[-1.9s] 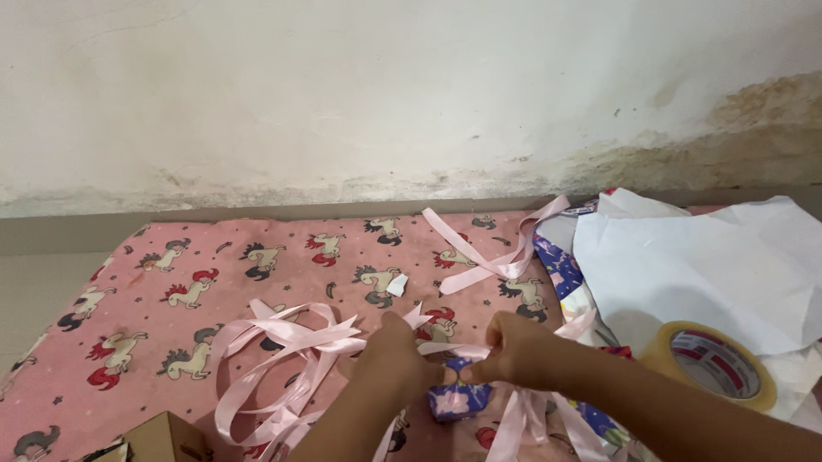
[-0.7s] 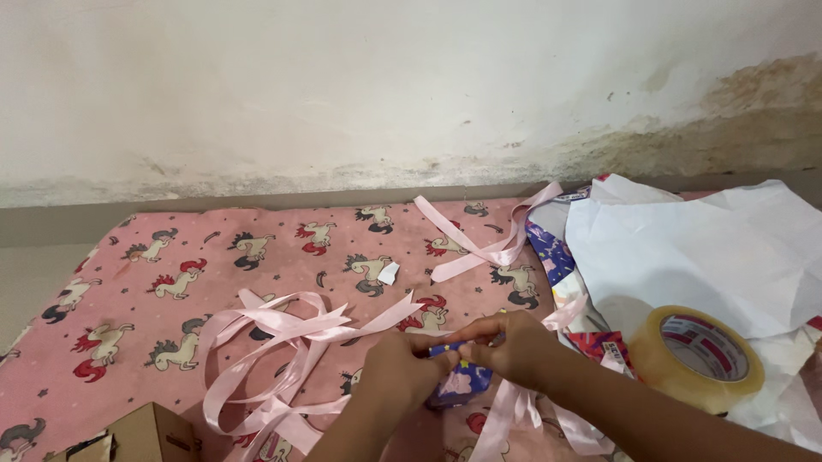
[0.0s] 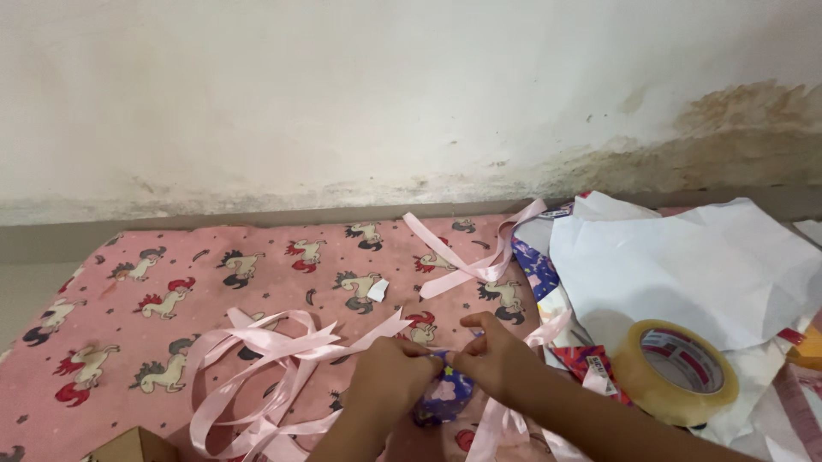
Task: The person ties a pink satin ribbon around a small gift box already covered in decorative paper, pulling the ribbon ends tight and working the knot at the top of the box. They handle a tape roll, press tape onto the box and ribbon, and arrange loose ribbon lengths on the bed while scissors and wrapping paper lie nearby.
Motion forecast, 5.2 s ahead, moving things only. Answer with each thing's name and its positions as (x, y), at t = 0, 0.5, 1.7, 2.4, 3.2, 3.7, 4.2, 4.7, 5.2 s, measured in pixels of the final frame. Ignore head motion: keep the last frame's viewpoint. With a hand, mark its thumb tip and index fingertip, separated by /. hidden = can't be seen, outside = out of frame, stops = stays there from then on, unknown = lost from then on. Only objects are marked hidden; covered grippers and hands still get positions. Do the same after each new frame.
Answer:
small gift box in blue patterned paper: (443, 391) (447, 385) (477, 367) (457, 383) hidden hidden hidden hidden hidden
roll of clear yellowish tape: (674, 371) (674, 371) (639, 352) (537, 310) (519, 345) (520, 377) (505, 371) (518, 370) (530, 368)
left hand: (438, 362)/(430, 356) (445, 366)/(453, 350) (458, 347)/(441, 333) (441, 362)/(437, 339) (494, 354)/(484, 354) (522, 391)/(493, 321) (494, 381)/(484, 326) (503, 399)/(490, 332) (498, 387)/(487, 352)
right hand: (454, 360)/(461, 329) (506, 369)/(492, 347) (589, 322)/(610, 318) (539, 259)/(550, 277) (519, 310)/(500, 320) (508, 338)/(496, 348) (501, 349)/(484, 342) (512, 371)/(503, 355) (511, 367)/(514, 358)

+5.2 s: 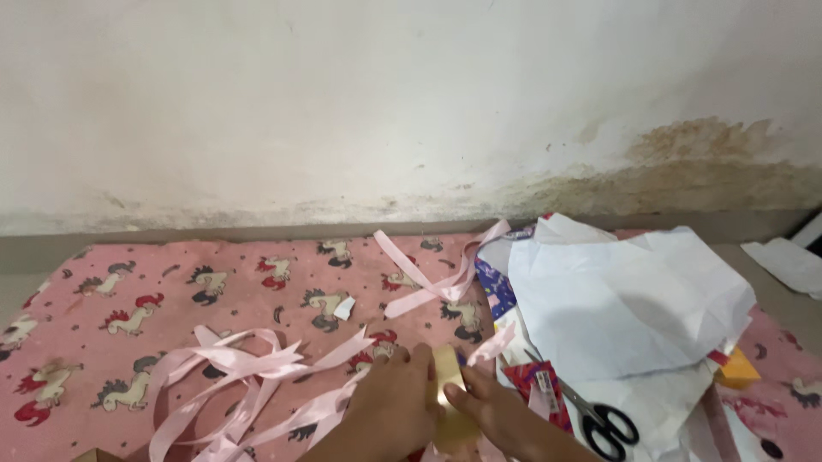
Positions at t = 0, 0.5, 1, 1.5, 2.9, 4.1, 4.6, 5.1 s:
small gift box in blue patterned paper: hidden (416, 408) (402, 404) (392, 380) stops
roll of clear yellowish tape: (451, 397) (444, 399) (442, 393) (453, 393) (470, 368) (465, 359) (465, 367) (467, 388)
left hand: (432, 410)/(425, 376) (422, 398)/(405, 373) (415, 363)/(410, 363) (447, 456)/(440, 440) (465, 331)/(463, 321) (476, 354)/(453, 316) (483, 382)/(458, 340) (467, 351)/(462, 340)
right hand: (448, 390)/(456, 380) (445, 393)/(439, 372) (444, 380)/(447, 360) (454, 380)/(457, 363) (472, 351)/(463, 352) (478, 363)/(468, 369) (477, 391)/(475, 385) (481, 436)/(465, 418)

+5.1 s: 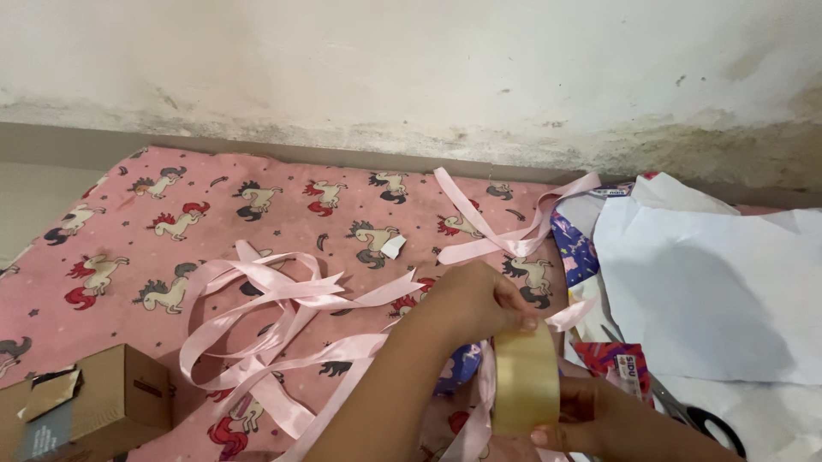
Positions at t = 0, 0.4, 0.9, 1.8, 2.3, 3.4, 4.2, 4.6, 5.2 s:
roll of clear yellowish tape: (525, 377) (548, 357) hidden hidden (538, 378) hidden hidden (543, 373) (544, 341)
left hand: (534, 333)/(527, 317) (555, 324)/(539, 308) (581, 304)/(558, 281) (564, 296)/(556, 266) (560, 285)/(548, 278) (554, 284)/(539, 279) (547, 284)/(526, 281) (546, 284)/(522, 280) (522, 277)/(509, 266)
right hand: (537, 442)/(513, 410) (538, 376)/(529, 360) (533, 377)/(525, 363) (537, 379)/(520, 364) (531, 364)/(524, 355) (524, 371)/(517, 360) (525, 374)/(518, 362) (529, 372)/(524, 358) (541, 340)/(542, 293)

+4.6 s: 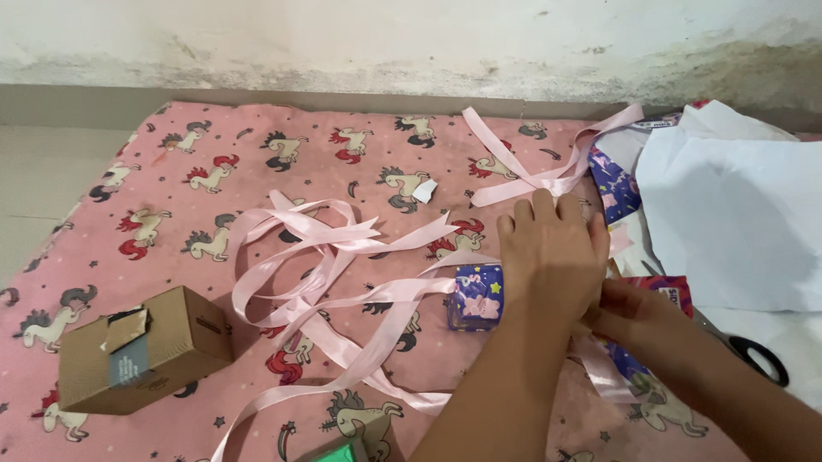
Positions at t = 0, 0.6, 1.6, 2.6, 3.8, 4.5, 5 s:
roll of clear yellowish tape: (591, 308) (593, 278) (573, 281) stops
left hand: (597, 220)/(570, 217) (569, 215)/(554, 206) (564, 220)/(553, 240) (569, 218)/(575, 226) (559, 219)/(569, 222) (565, 219)/(568, 223) (554, 221)/(558, 227)
right hand: (576, 308)/(567, 296) (591, 275)/(592, 229) (592, 241)/(585, 221) (593, 228)/(587, 214) (580, 228)/(568, 225) (583, 229)/(564, 221) (577, 225)/(563, 222)

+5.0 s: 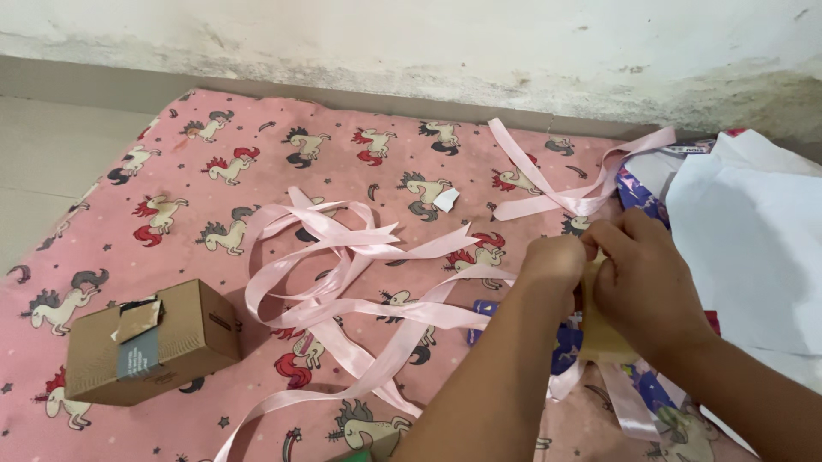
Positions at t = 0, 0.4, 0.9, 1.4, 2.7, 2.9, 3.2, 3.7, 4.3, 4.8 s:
roll of clear yellowish tape: (600, 312) (605, 313) (603, 314) (612, 305) (617, 310) (617, 310) (617, 310) (620, 311) (616, 319) (618, 322)
left hand: (578, 247)/(580, 252) (581, 246)/(583, 255) (589, 245)/(577, 253) (583, 248)/(574, 256) (592, 244)/(578, 250) (593, 245)/(580, 250) (590, 250)/(579, 258) (590, 248)/(578, 255) (593, 242)/(576, 252) (596, 244)/(574, 247)
right hand: (608, 255)/(593, 251) (624, 261)/(606, 254) (616, 254)/(602, 255) (638, 265)/(645, 255) (653, 272)/(649, 264) (653, 270)/(649, 265) (648, 273)/(644, 264) (653, 273)/(650, 269) (634, 283)/(628, 265) (622, 269)/(625, 262)

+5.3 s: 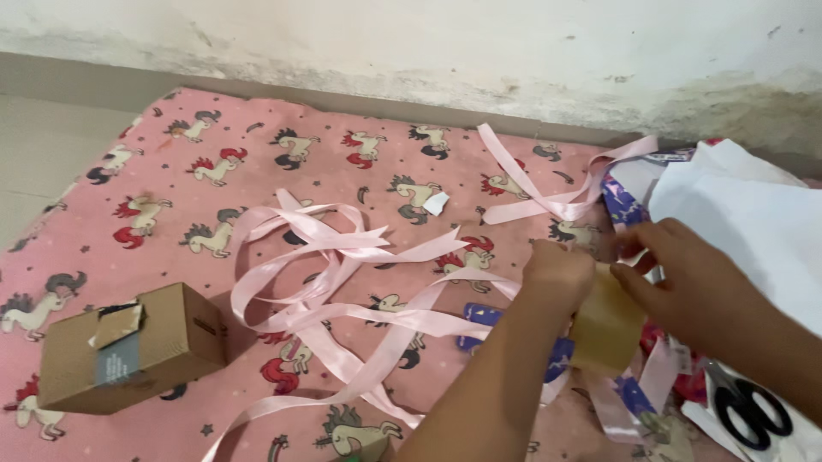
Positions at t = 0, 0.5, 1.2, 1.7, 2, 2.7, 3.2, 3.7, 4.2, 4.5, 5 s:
roll of clear yellowish tape: (605, 321) (605, 326) (612, 328) (615, 330) (623, 334) (618, 328) (624, 333) (614, 328) (619, 326) (615, 325) (618, 333)
left hand: (586, 245)/(563, 249) (579, 248)/(556, 253) (580, 251)/(546, 249) (597, 247)/(549, 245) (619, 280)/(602, 262) (600, 276)/(605, 260) (624, 284)/(620, 266) (627, 278)/(617, 265) (607, 273)/(611, 257) (607, 274)/(612, 249) (624, 276)/(626, 231)
right hand: (615, 275)/(612, 257) (600, 271)/(604, 266) (612, 279)/(603, 265) (618, 284)/(611, 260) (622, 272)/(643, 220) (633, 283)/(635, 273) (640, 293)/(646, 280) (641, 296)/(639, 270) (646, 284)/(642, 276) (629, 288)/(633, 272) (652, 294)/(657, 290)

